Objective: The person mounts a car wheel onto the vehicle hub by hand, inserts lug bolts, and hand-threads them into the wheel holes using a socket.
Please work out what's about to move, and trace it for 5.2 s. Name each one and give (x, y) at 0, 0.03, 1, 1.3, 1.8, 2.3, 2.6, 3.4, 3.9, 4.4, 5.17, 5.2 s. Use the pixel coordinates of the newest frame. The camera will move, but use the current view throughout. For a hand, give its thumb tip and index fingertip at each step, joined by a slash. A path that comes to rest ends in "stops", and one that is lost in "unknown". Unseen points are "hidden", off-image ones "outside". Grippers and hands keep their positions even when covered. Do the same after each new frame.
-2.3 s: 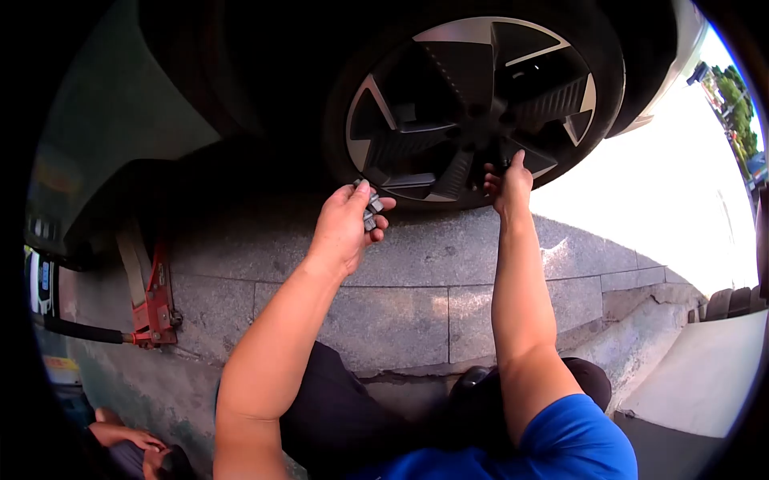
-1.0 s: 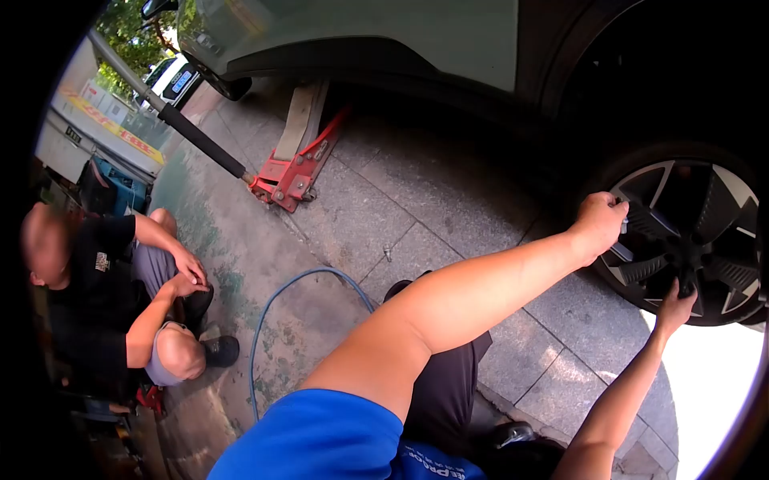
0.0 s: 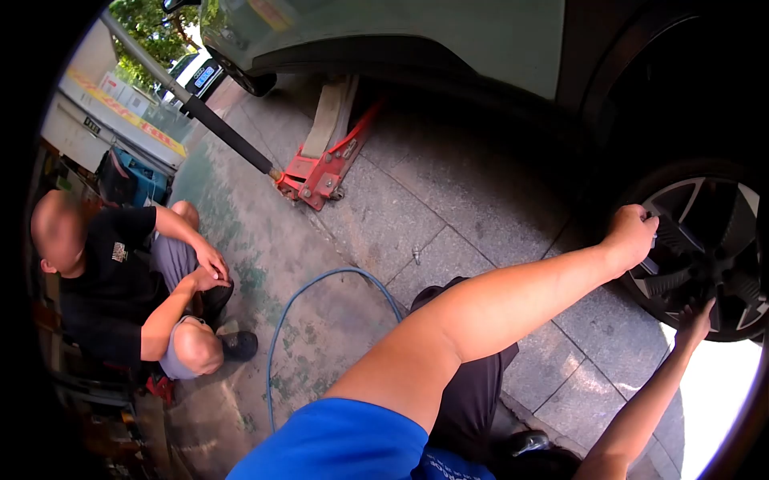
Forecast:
silver lug bolt: hidden hidden hidden hidden hidden hidden hidden (643, 223) (622, 210) (615, 202) stops
silver lug bolt: hidden hidden hidden hidden hidden hidden hidden (629, 231) (612, 216) (606, 210) stops
left hand: (655, 220)/(652, 231) (655, 219)/(652, 230) (650, 210)/(649, 223) (652, 211)/(648, 221) (651, 206)/(647, 217) (643, 193)/(642, 206) (639, 190)/(638, 203) (648, 206)/(646, 214) (632, 197)/(629, 203) (626, 193)/(618, 193) stops
right hand: (711, 297)/(700, 296) (709, 296)/(703, 297) (712, 302)/(698, 299) (711, 300)/(702, 298) (709, 299)/(702, 297) (711, 289)/(724, 289) (713, 292)/(725, 289) (710, 297)/(706, 302) stops

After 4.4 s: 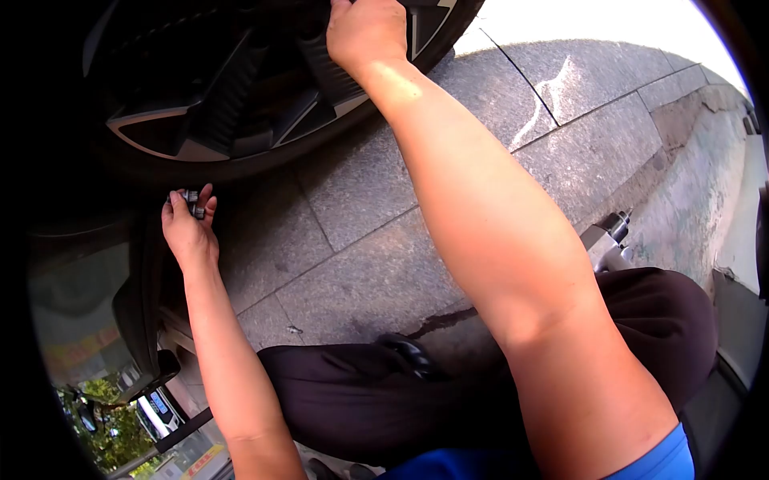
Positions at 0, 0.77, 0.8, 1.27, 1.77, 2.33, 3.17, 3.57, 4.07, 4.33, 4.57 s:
black deep socket: hidden hidden hidden hidden outside outside (353, 2) (378, 6) outside outside outside
silver lug bolt: (189, 197) (189, 199) (189, 199) (187, 204) (199, 199) (199, 196) (194, 200) (202, 198) (205, 196) (213, 197) (222, 196)
silver lug bolt: (196, 211) (194, 214) (194, 215) (193, 220) (201, 220) (202, 217) (198, 221) (203, 220) (207, 219) (214, 217) (226, 215)
left hand: (174, 190)/(184, 189) (174, 190)/(184, 188) (174, 191)/(184, 188) (173, 195)/(184, 193) (180, 191)/(196, 185) (180, 186)/(196, 186) (174, 191)/(191, 188) (181, 189)/(197, 186) (185, 187)/(202, 183) (193, 187)/(210, 183) (203, 184)/(220, 180)
right hand: outside (336, 1)/(360, 6) (338, 1)/(361, 6) outside outside/(362, 7) outside outside/(351, 8) outside/(393, 13) outside/(381, 2) outside outside

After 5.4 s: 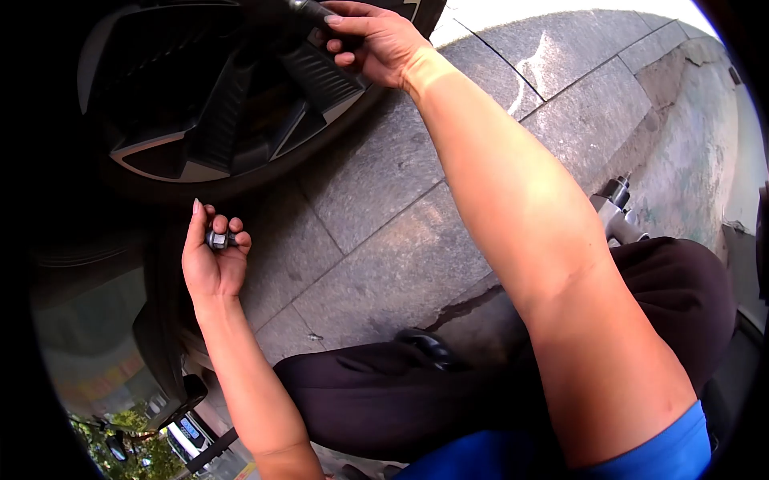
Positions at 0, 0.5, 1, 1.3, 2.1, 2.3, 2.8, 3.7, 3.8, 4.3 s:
black deep socket: (320, 17) outside outside outside outside outside outside outside outside outside
left hand: (196, 202)/(210, 210) (198, 201)/(211, 207) (190, 202)/(204, 216) (191, 200)/(205, 216) (203, 213)/(203, 216) (198, 216)/(199, 214) (184, 222)/(197, 213) (172, 223)/(183, 210) stops
right hand: (330, 15)/(319, 8) outside outside outside outside outside outside outside outside outside

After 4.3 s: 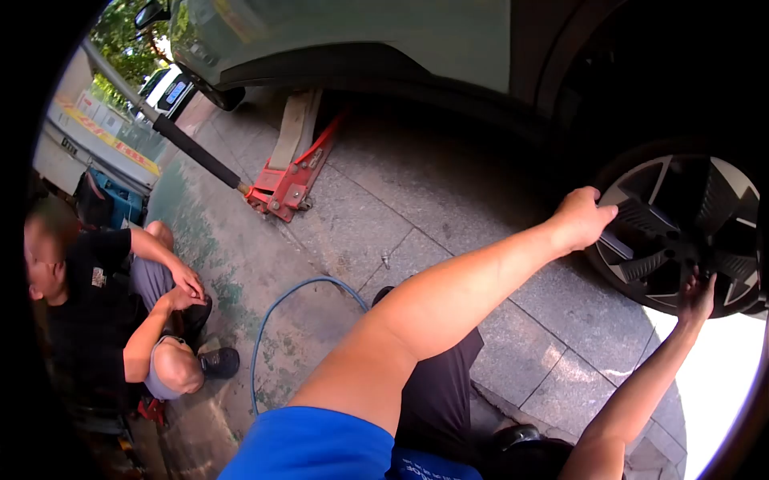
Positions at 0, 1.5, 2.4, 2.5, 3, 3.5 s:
silver lug bolt: hidden (576, 207) hidden hidden hidden (581, 224)
left hand: (611, 205)/(596, 193) (599, 173)/(587, 174) (599, 179)/(588, 180) (599, 180)/(590, 181) (606, 191)/(597, 192) (609, 195)/(600, 199)

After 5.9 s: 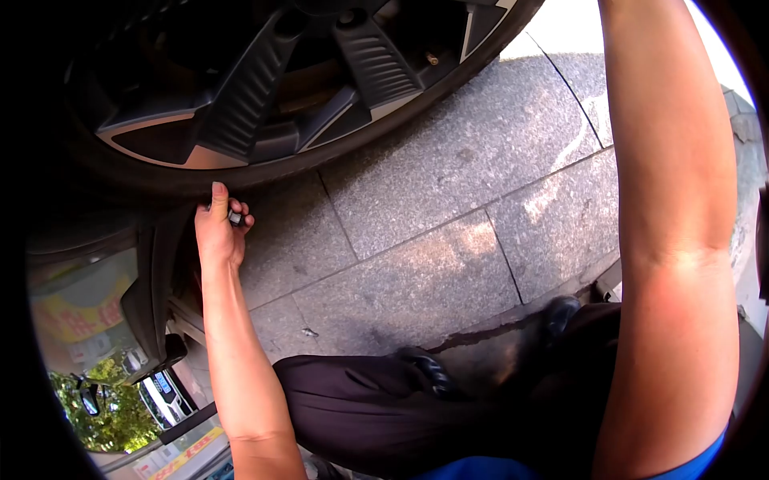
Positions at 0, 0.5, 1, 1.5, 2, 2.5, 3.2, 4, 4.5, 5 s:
black deep socket: hidden hidden hidden outside outside outside outside (165, 253) (173, 242) (317, 40)
silver lug bolt: hidden hidden hidden hidden hidden hidden hidden (146, 243) (151, 235) (243, 22)
silver lug bolt: hidden hidden (235, 219) (236, 220) hidden hidden (254, 256) (163, 265) (172, 256) (195, 246)

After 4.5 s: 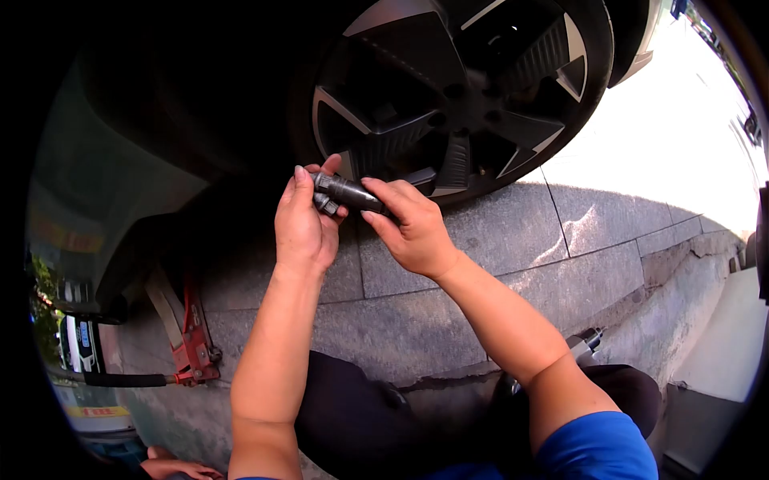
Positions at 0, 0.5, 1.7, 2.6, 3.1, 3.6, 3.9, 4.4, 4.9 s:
black deep socket: (353, 196) (470, 149) (473, 105) hidden hidden hidden hidden hidden hidden
silver lug bolt: (317, 181) (447, 117) hidden hidden hidden hidden hidden hidden hidden
silver lug bolt: (326, 204) (340, 210) hidden hidden hidden hidden hidden hidden hidden
left hand: (299, 167)/(320, 169) (329, 170)/(346, 166) (295, 189)/(311, 180) (298, 184)/(309, 177) (295, 187)/(309, 179) (304, 184)/(318, 177) (315, 182)/(327, 177) (304, 183)/(317, 177) (280, 182)/(293, 173)
right hand: (372, 213)/(371, 180) (469, 161)/(470, 145) (466, 97)/(477, 103) (492, 103)/(489, 80) (489, 108)/(493, 85) (480, 103)/(487, 86) (430, 105)/(465, 94) (479, 103)/(488, 85) (492, 104)/(491, 83)

